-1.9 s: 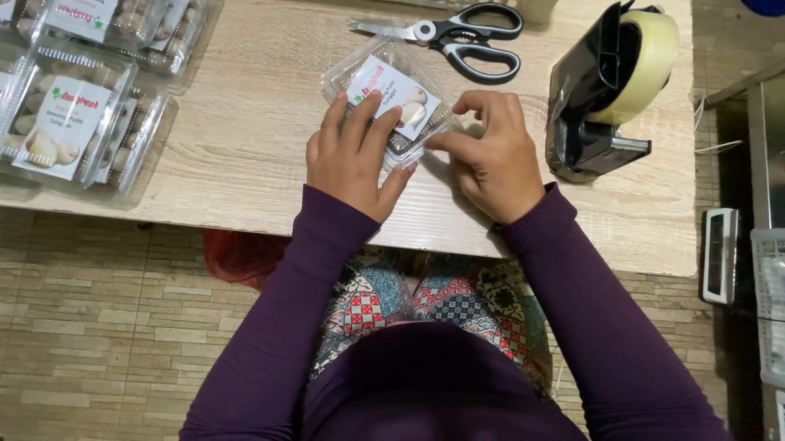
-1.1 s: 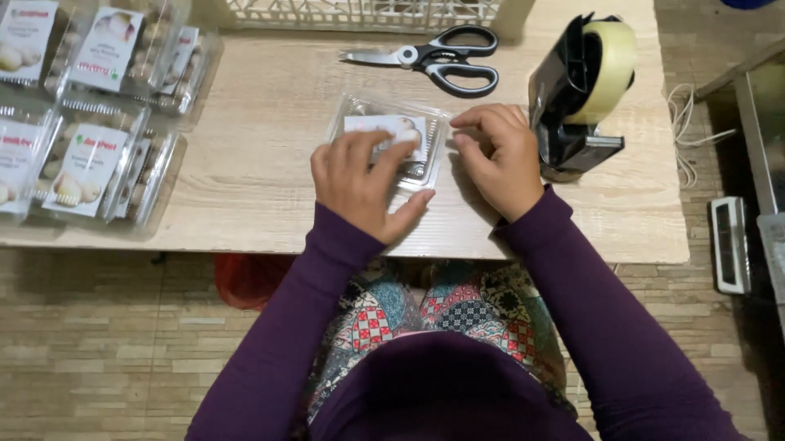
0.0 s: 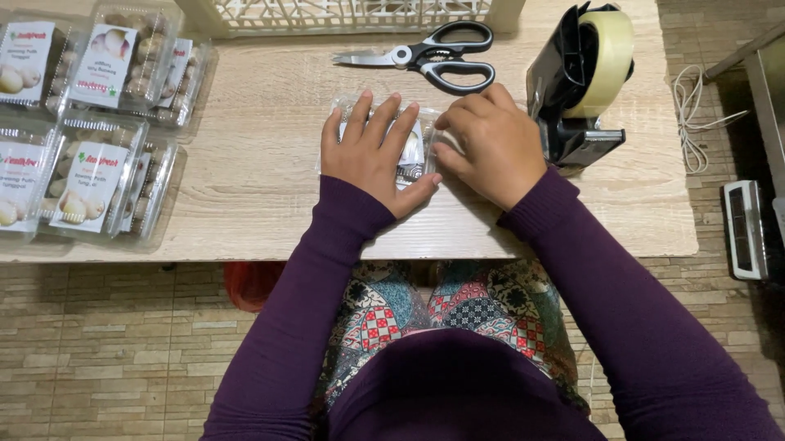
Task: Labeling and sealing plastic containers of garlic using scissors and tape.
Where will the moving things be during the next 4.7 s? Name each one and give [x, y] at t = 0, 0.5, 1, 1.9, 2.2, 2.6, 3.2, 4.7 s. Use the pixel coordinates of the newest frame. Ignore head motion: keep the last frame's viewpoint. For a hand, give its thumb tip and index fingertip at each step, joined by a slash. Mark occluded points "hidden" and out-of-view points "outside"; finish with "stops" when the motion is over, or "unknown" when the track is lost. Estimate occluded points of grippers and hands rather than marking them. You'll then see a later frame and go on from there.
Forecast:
right hand: [435, 145]/[446, 129] [441, 129]/[441, 125] [432, 137]/[439, 125] [443, 128]/[442, 129] [430, 142]/[435, 131] [437, 129]/[439, 129] [431, 135]/[437, 140] [442, 140]/[444, 147]

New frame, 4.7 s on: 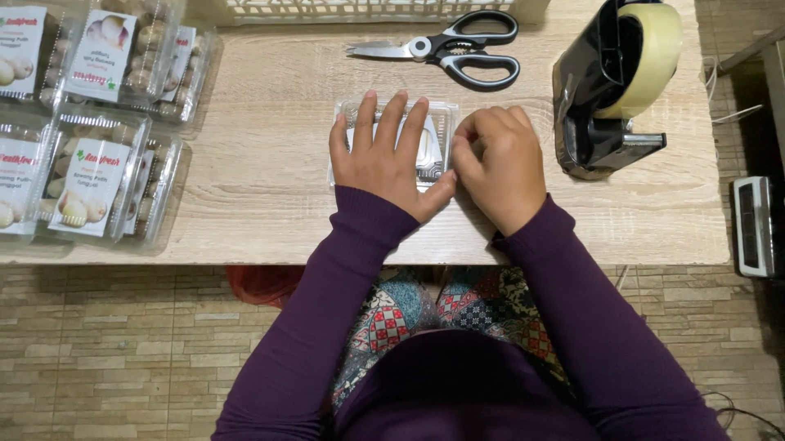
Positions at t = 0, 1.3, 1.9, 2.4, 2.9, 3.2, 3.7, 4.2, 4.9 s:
clear plastic garlic container with label: [394, 145] [400, 152] [397, 157] [396, 160] [387, 145] [388, 154] [391, 157] [389, 148] [382, 123]
left hand: [451, 170]/[422, 103] [422, 89]/[426, 93] [417, 86]/[424, 85] [414, 82]/[420, 81] [395, 64]/[403, 63] [397, 74]/[412, 73] [399, 85]/[422, 60] [396, 75]/[418, 55] [379, 52]/[398, 26]
right hand: [464, 140]/[466, 146] [452, 94]/[439, 91] [431, 93]/[436, 75] [440, 104]/[436, 95] [463, 79]/[450, 93] [455, 65]/[468, 108] [451, 82]/[448, 102] [463, 75]/[458, 94] [427, 109]/[455, 74]

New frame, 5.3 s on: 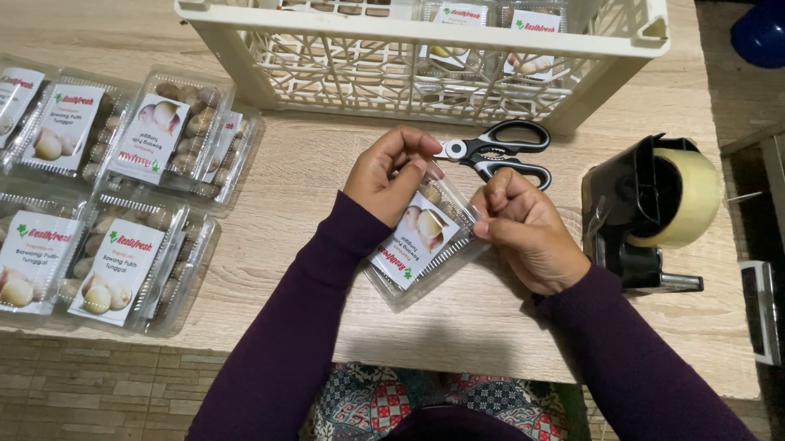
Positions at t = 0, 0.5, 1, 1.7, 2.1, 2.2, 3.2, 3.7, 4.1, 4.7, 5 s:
clear plastic garlic container with label: [420, 239] [421, 238] [419, 239] [420, 241] [421, 242] [420, 242] [422, 244] [423, 233] [408, 242] [401, 241] [400, 243]
left hand: [425, 166]/[445, 147] [428, 165]/[446, 146] [424, 163]/[443, 145] [424, 167]/[442, 149] [429, 172]/[448, 153] [430, 172]/[448, 154] [425, 171]/[445, 156] [466, 261]/[470, 176] [450, 268]/[457, 194] [452, 270]/[448, 194] [451, 273]/[448, 195]
right hand: [470, 228]/[499, 199] [472, 232]/[499, 200] [469, 226]/[500, 196] [471, 225]/[498, 199] [469, 229]/[496, 203] [470, 228]/[495, 203] [479, 222]/[499, 191] [483, 221]/[498, 199] [483, 219]/[490, 205] [469, 224]/[478, 216] [480, 233]/[476, 235]

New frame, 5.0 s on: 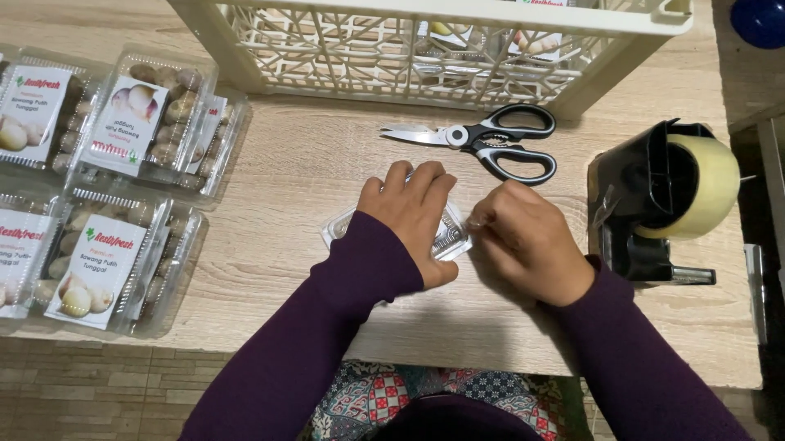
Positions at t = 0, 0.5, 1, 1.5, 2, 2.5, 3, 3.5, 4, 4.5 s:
clear plastic garlic container with label: [397, 236] [384, 234] [389, 238] [389, 238] [389, 238] [389, 238] [389, 238] [385, 237] stops
strip of clear tape: [472, 224] [501, 243] [474, 187] [470, 184] [478, 190] [490, 223] [475, 230] [657, 34] hidden hidden
left hand: [450, 266]/[447, 184] [435, 260]/[436, 181] [471, 189]/[464, 168] [469, 185]/[463, 177] [472, 185]/[460, 188] [502, 221]/[489, 169] [496, 255]/[461, 212] [398, 159]/[382, 154] [432, 200]/[401, 187] [429, 201]/[417, 174]
right hand: [482, 225]/[478, 227] [501, 244]/[510, 240] [490, 208]/[507, 166] [486, 217]/[467, 182] [485, 223]/[480, 149] [488, 214]/[491, 208] [487, 230]/[489, 218] [665, 30]/[661, 27] [595, 63]/[591, 55] [646, 44]/[640, 50]

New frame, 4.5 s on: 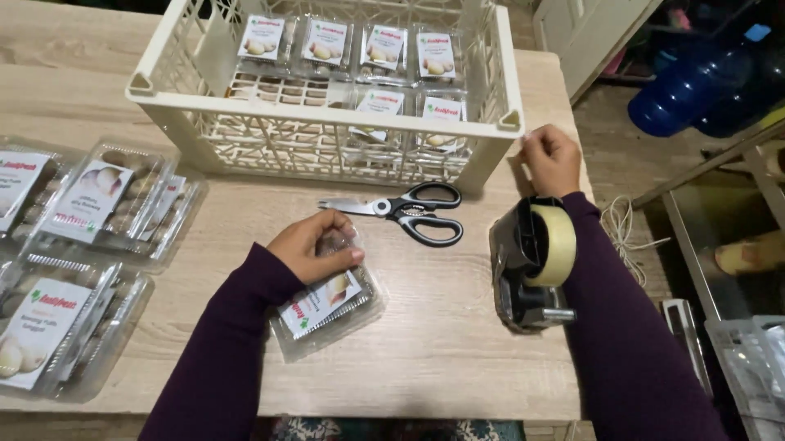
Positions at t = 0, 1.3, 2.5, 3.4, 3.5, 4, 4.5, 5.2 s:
clear plastic garlic container with label: [321, 298] [346, 311] [347, 307] [352, 325] [350, 325] [350, 316] [347, 321] [345, 326]
left hand: [359, 260]/[351, 237] [377, 323]/[372, 253] [377, 330]/[377, 258] [380, 352]/[391, 277] [380, 349]/[388, 276] [385, 298]/[380, 278] [371, 277]/[374, 282] [373, 281]/[374, 286]
right hand: [527, 139]/[524, 143] [393, 275]/[394, 257] [396, 282]/[394, 252] [391, 272]/[393, 271] [388, 275]/[390, 272] [401, 259]/[391, 255] [398, 268]/[389, 262] [390, 279]/[386, 282]

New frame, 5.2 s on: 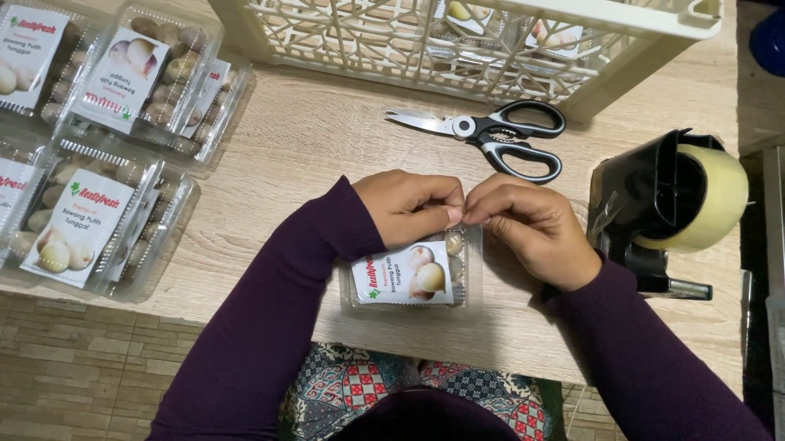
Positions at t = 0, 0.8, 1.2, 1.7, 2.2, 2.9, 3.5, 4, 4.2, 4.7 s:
clear plastic garlic container with label: [407, 263] [403, 269] [407, 280] [404, 269] [407, 253] [391, 253] [384, 236] [386, 228] [379, 219] [370, 200]
left hand: [454, 218]/[451, 224] [454, 231]/[446, 234] [465, 242]/[456, 241] [463, 229]/[455, 231] [459, 206]/[451, 212] [436, 201]/[429, 209] [418, 177]/[415, 182] [419, 163]/[411, 172] [404, 154]/[402, 159] [385, 133]/[378, 142]
right hand: [472, 217]/[467, 221] [471, 226]/[468, 226] [483, 243]/[465, 239] [483, 229]/[471, 232] [476, 214]/[470, 205] [476, 217]/[471, 222] [478, 214]/[474, 214] [483, 213]/[478, 221] [485, 212]/[478, 221] [497, 215]/[491, 225]

